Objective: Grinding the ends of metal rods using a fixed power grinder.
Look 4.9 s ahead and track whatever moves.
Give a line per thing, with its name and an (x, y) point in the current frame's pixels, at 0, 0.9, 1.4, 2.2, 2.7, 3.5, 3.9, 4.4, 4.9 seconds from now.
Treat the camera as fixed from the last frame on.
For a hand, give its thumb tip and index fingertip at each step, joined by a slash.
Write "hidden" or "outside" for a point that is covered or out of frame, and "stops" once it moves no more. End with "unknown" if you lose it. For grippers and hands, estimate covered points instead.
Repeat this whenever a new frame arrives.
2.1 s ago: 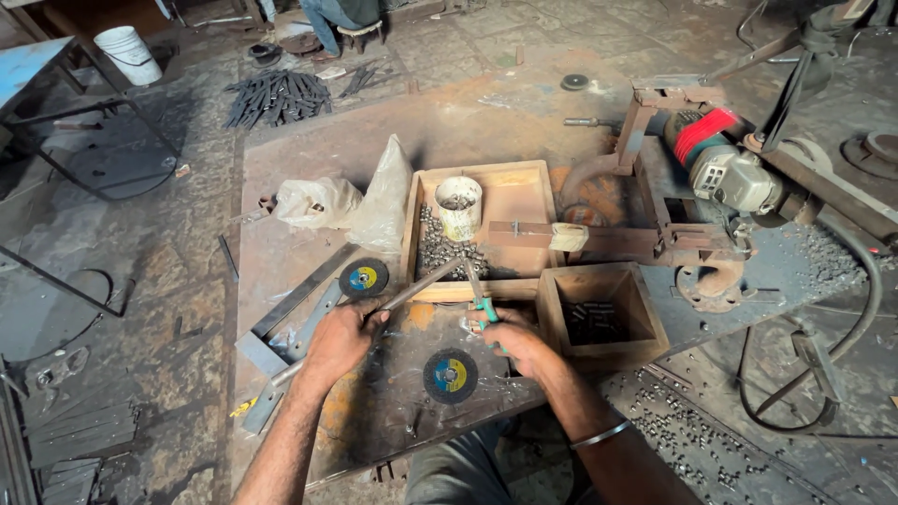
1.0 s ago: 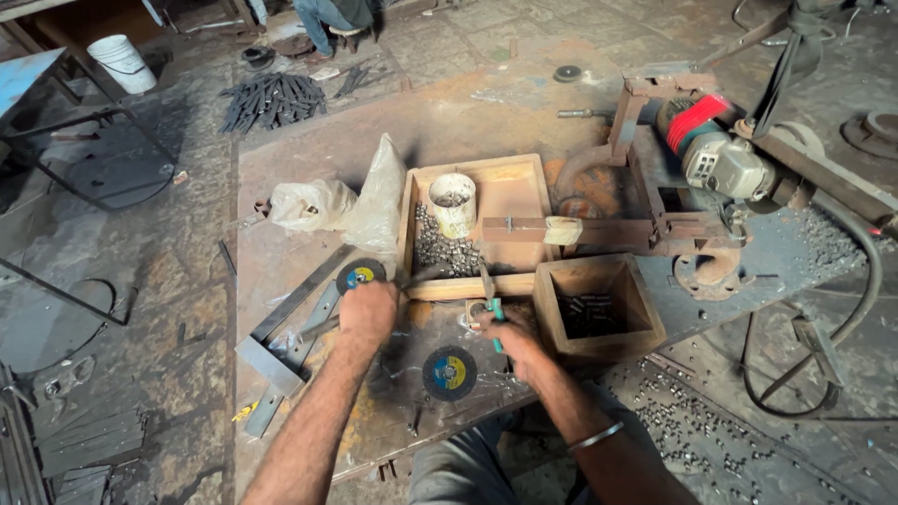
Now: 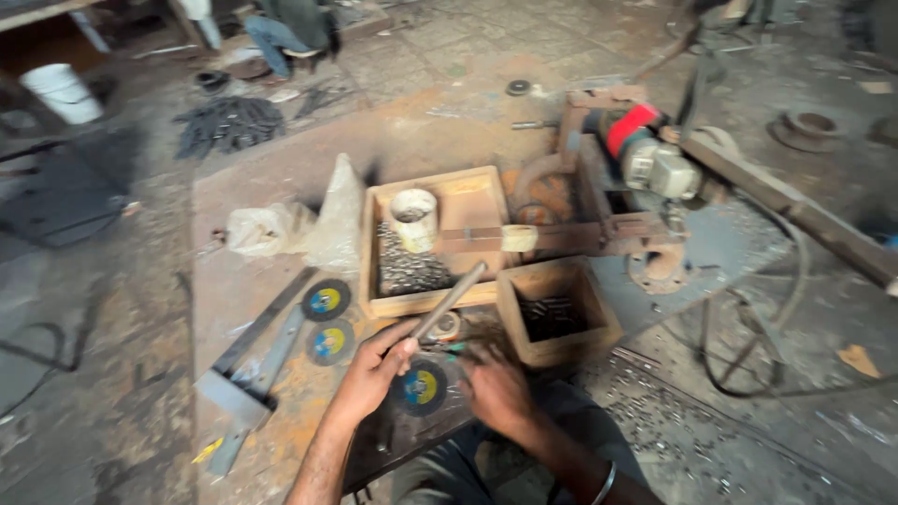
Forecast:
long steel rod: (415, 335) (638, 306) (489, 354) (624, 304) (484, 361) (464, 376) (461, 376) (464, 374) (464, 390)
green-handled pliers: (452, 351) (476, 349) stops
left hand: (415, 347)/(422, 326) (650, 280)/(646, 276) (498, 352)/(501, 322) (647, 283)/(643, 281) (489, 373)/(490, 338) (470, 380)/(470, 358) (466, 383)/(465, 360) (470, 381)/(471, 359) (468, 396)/(474, 372)
right hand: (458, 384)/(457, 356) (606, 500)/(607, 477) (605, 398)/(605, 384) (574, 502)/(566, 504) (582, 346)/(582, 333) (544, 328)/(539, 326) (538, 322)/(536, 319) (562, 289)/(551, 279) (564, 322)/(553, 303)

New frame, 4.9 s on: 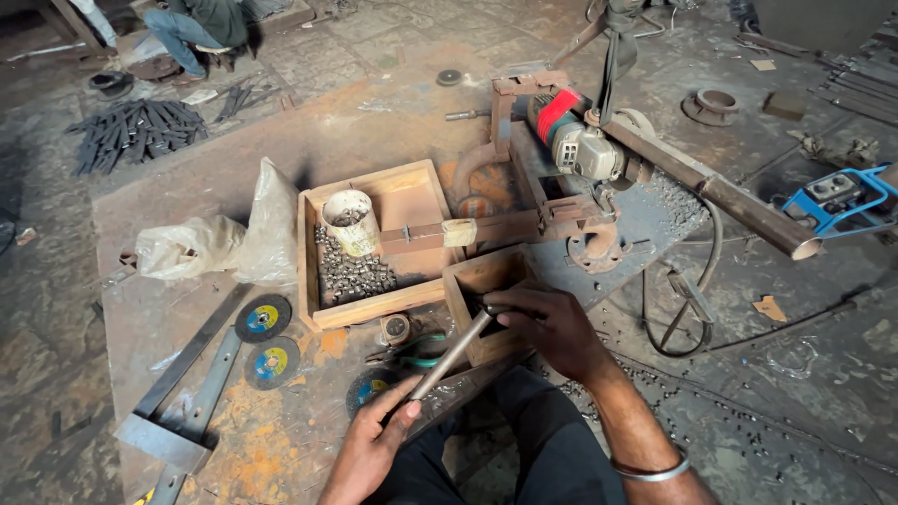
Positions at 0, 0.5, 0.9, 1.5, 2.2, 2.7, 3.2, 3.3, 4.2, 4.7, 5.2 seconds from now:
long steel rod: (413, 398) (415, 404) (413, 402) (405, 317) (487, 211) (504, 214) stops
pivoting angle grinder with red band and lever handle: (584, 147) (584, 147) (584, 147) (584, 147) (584, 147) (591, 151) (588, 150) (587, 157) (578, 164) stops
short metal pin: (498, 309) (504, 337) hidden hidden hidden hidden hidden hidden hidden hidden hidden
left hand: (417, 404)/(421, 378) (410, 415)/(415, 389) (416, 410)/(420, 386) (417, 318)/(415, 303) (510, 213)/(504, 210) (524, 216)/(526, 211) (535, 214)/(513, 217) stops
right hand: (502, 317)/(489, 300) (512, 344)/(506, 332) (506, 330)/(507, 338) (519, 317)/(520, 303) outside (849, 186)/(888, 185) (732, 219)/(754, 200) (726, 233)/(748, 210) (688, 269)/(719, 245) (687, 268)/(714, 238) (686, 271)/(714, 239)

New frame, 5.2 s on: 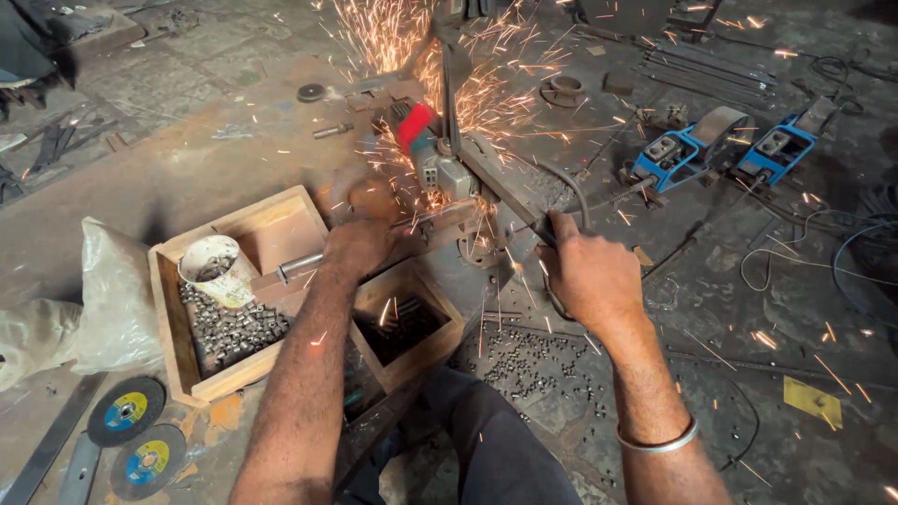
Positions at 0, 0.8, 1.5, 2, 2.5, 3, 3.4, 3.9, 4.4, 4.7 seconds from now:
long steel rod: (379, 236) (375, 236) (376, 236) (376, 236) (378, 238) (378, 237) (374, 230) (286, 343) outside (142, 485)
green-handled pliers: (351, 390) (351, 390) (351, 390) (351, 390) (351, 390) (351, 390) (351, 390) (351, 390) (300, 404) (298, 396)
left hand: (409, 232)/(387, 229) (408, 230)/(389, 228) (404, 229)/(388, 233) (408, 232)/(392, 229) (407, 233)/(389, 232) (406, 234)/(389, 231) (396, 230)/(383, 224) (289, 351)/(276, 344) outside (164, 455)/(155, 458)
right hand: (541, 253)/(556, 220) (538, 255)/(555, 218) (538, 258)/(554, 225) (540, 259)/(555, 220) (542, 262)/(557, 228) (561, 223)/(585, 197) (629, 299)/(675, 285) (474, 330)/(477, 318) (334, 400)/(315, 381) (327, 411)/(316, 381)

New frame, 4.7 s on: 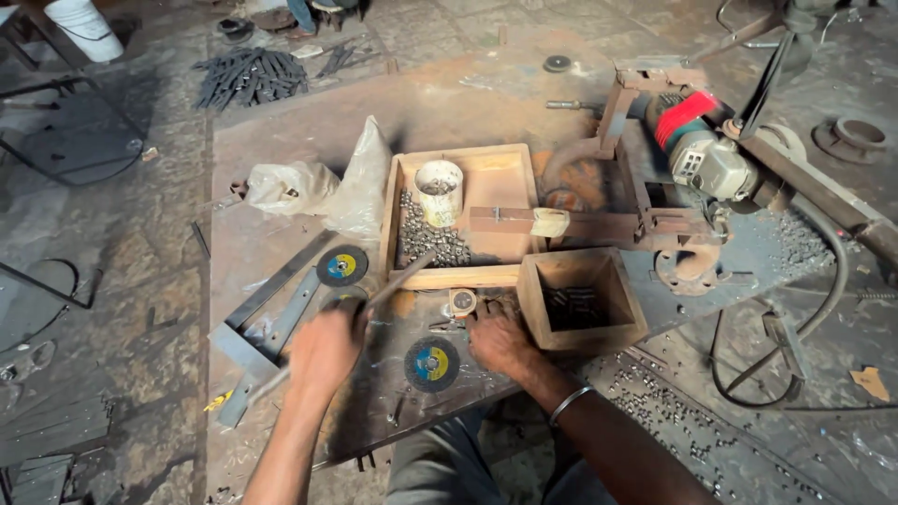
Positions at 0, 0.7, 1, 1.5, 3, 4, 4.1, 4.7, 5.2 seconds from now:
long steel rod: (345, 327) (345, 311) (364, 335) (476, 298) (499, 318) (494, 357) stops
green-handled pliers: (460, 323) (472, 289) (467, 328) (486, 333) stops
left hand: (366, 314)/(357, 312) (361, 309)/(352, 308) (376, 340)/(380, 319) (482, 307)/(485, 291) (507, 304)/(508, 271) (498, 359)/(499, 330) (498, 359)/(500, 330) (490, 361)/(493, 334) (491, 361)/(494, 334)
right hand: (473, 347)/(473, 318) (471, 315)/(466, 310) (494, 337)/(479, 324) (578, 361)/(582, 346) (588, 304)/(583, 297) (553, 312)/(550, 303) (551, 308)/(547, 300) (547, 304)/(542, 302) (548, 296)/(541, 292)

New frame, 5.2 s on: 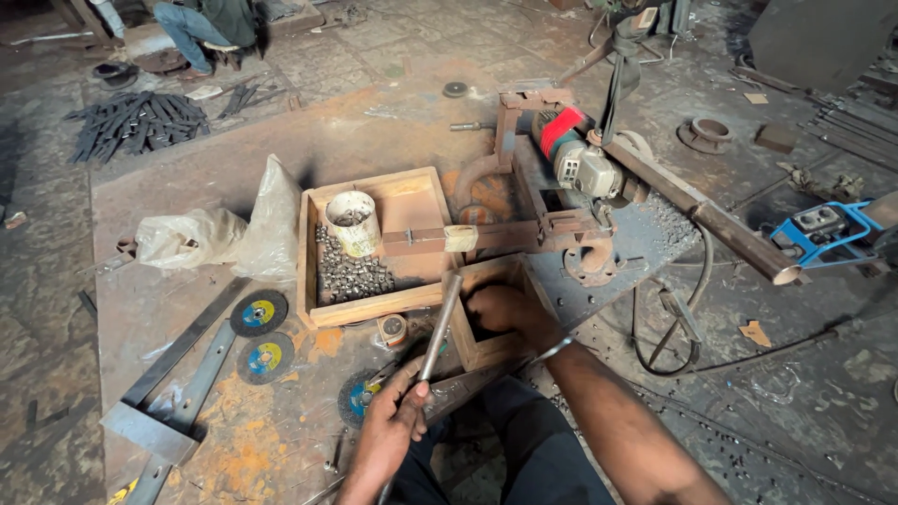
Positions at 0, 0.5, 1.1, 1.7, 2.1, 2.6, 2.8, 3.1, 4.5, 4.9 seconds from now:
long steel rod: (422, 383) (419, 375) (420, 377) (423, 386) (433, 354) (483, 246) (498, 232) (507, 225) stops
pivoting angle grinder with red band and lever handle: (584, 164) (584, 164) (584, 164) (584, 164) (584, 164) (584, 164) (600, 173) (600, 170) (587, 180) (586, 177)
left hand: (424, 384)/(424, 357) (421, 381)/(424, 352) (419, 385)/(425, 359) (424, 391)/(430, 364) (438, 360)/(435, 341) (489, 250)/(497, 235) (512, 236)/(508, 231) (522, 231)/(516, 229) (532, 230)/(504, 233) (533, 230)/(509, 230)
right hand: (474, 310)/(467, 307) (511, 279)/(499, 266) (512, 298)/(503, 277) (512, 307)/(506, 302) (544, 281)/(541, 277) (827, 199)/(877, 191) (754, 208)/(795, 200) (762, 199)/(792, 200) (683, 268)/(722, 242) (682, 275)/(715, 243)

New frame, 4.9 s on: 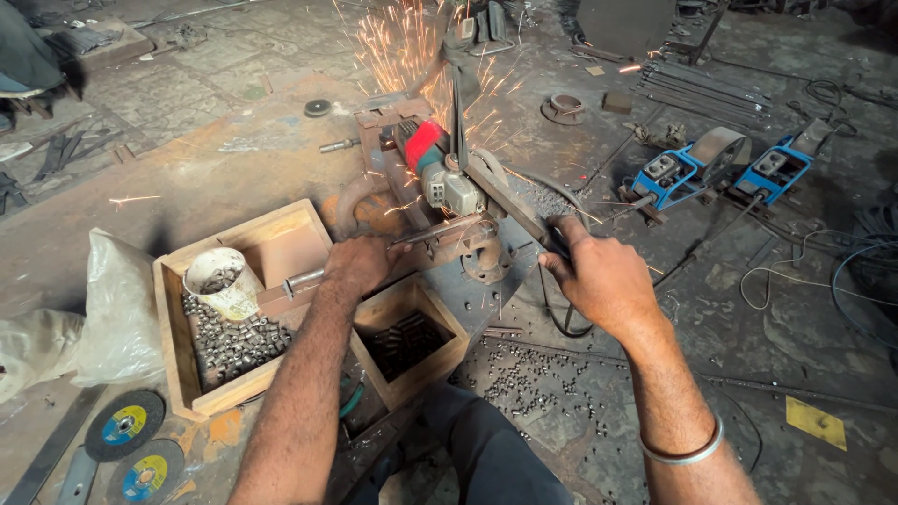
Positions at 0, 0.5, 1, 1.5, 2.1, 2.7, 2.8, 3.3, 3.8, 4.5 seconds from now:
long steel rod: (384, 248) (386, 250) (384, 250) (385, 248) (385, 248) (385, 248) (385, 248) (386, 244) (384, 247) (152, 452)
left hand: (409, 246)/(390, 250) (408, 246)/(391, 248) (405, 245)/(391, 244) (408, 244)/(397, 238) (410, 244)/(385, 251) (411, 244)/(391, 244) (412, 244)/(390, 242) (411, 244)/(391, 247) (396, 249)/(384, 245) (174, 430)/(160, 436)
right hand: (538, 259)/(559, 223) (543, 269)/(556, 223) (545, 271)/(555, 225) (542, 272)/(553, 227) (540, 273)/(552, 230) (541, 273)/(552, 230) (541, 274)/(552, 231) (555, 218)/(585, 180) (542, 351)/(562, 332) (376, 355)/(379, 345)

